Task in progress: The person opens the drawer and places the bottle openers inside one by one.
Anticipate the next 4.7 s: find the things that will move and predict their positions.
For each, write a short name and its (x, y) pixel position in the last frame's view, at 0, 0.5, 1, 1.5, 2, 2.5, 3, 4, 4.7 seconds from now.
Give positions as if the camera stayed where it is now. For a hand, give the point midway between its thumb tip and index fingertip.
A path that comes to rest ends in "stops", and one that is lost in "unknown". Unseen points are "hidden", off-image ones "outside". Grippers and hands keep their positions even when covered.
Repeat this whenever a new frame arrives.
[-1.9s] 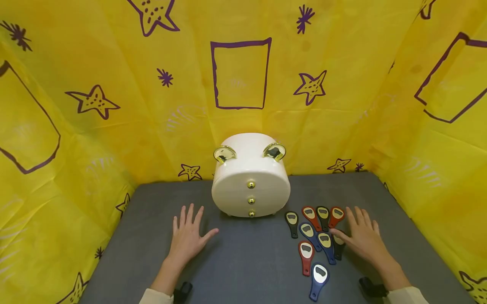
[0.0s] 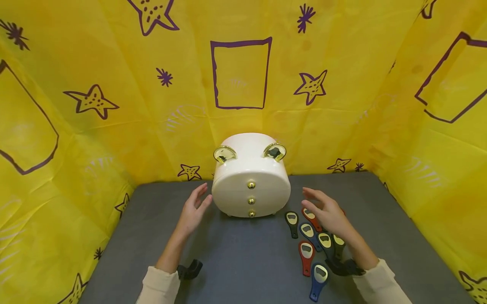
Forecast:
cream arched drawer with gold knob: (250, 182) (250, 182) (250, 182) (250, 182) (251, 182) (252, 194) (253, 212) (254, 220) (254, 220)
left hand: (205, 191) (206, 180) (212, 175) (213, 175) (213, 176) stops
right hand: (302, 197) (284, 196) (263, 193) (249, 188) (246, 188) (247, 203) (248, 223) (263, 235) (317, 212)

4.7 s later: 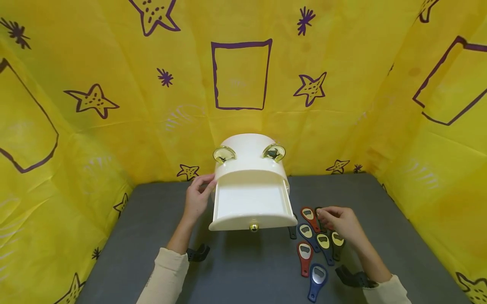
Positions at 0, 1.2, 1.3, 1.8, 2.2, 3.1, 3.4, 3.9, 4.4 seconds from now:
red bottle opener: hidden (335, 216) (335, 215) (334, 214) (333, 213) (321, 181) (313, 169) (293, 156) (249, 177)
right hand: (316, 213) (335, 225) (336, 224) (338, 224) (336, 223) (324, 190) (317, 178) (299, 167) (257, 187)

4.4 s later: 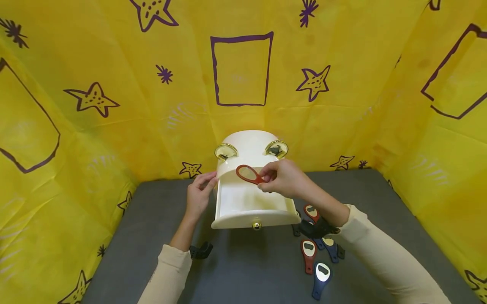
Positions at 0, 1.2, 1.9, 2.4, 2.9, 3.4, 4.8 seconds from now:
red bottle opener: (250, 176) (235, 197) stops
right hand: (258, 185) (251, 189) (296, 187) (319, 202) (337, 222) (343, 241) (346, 241)

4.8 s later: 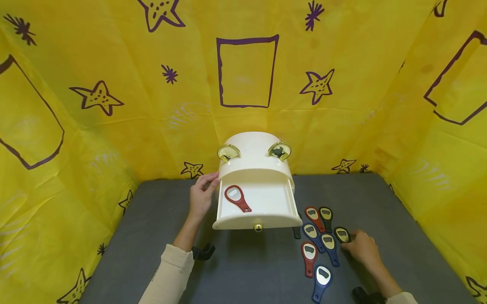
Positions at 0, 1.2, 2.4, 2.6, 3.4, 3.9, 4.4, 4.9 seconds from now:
black bottle opener: (344, 238) (341, 214) (294, 176) (281, 181) (258, 194) stops
right hand: (347, 244) (343, 217) (298, 181) (284, 186) (260, 198) (269, 188) (302, 200) (315, 211)

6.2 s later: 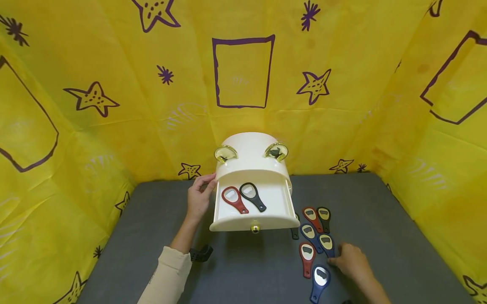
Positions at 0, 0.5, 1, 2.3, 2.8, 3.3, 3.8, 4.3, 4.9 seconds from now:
blue bottle opener: (328, 247) (329, 245) (329, 245) (336, 238) (335, 220) (327, 203) (310, 193) (292, 187) (277, 188)
right hand: (333, 261) (333, 259) (334, 258) (341, 249) (341, 232) (333, 216) (316, 203) (299, 198) (283, 197)

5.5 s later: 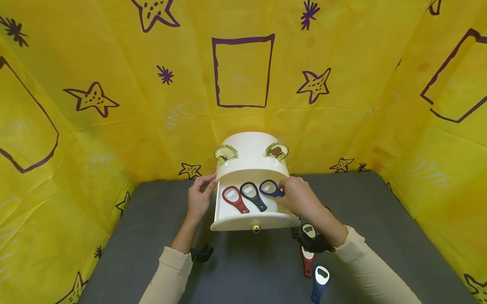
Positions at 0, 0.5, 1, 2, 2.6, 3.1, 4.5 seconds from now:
cream arched drawer with gold knob: (256, 221) (256, 221) (256, 221) (255, 221) (253, 208) (252, 186) (252, 182)
right hand: (276, 196) (280, 195) (283, 211) (254, 238) (250, 220) (249, 195) (249, 219)

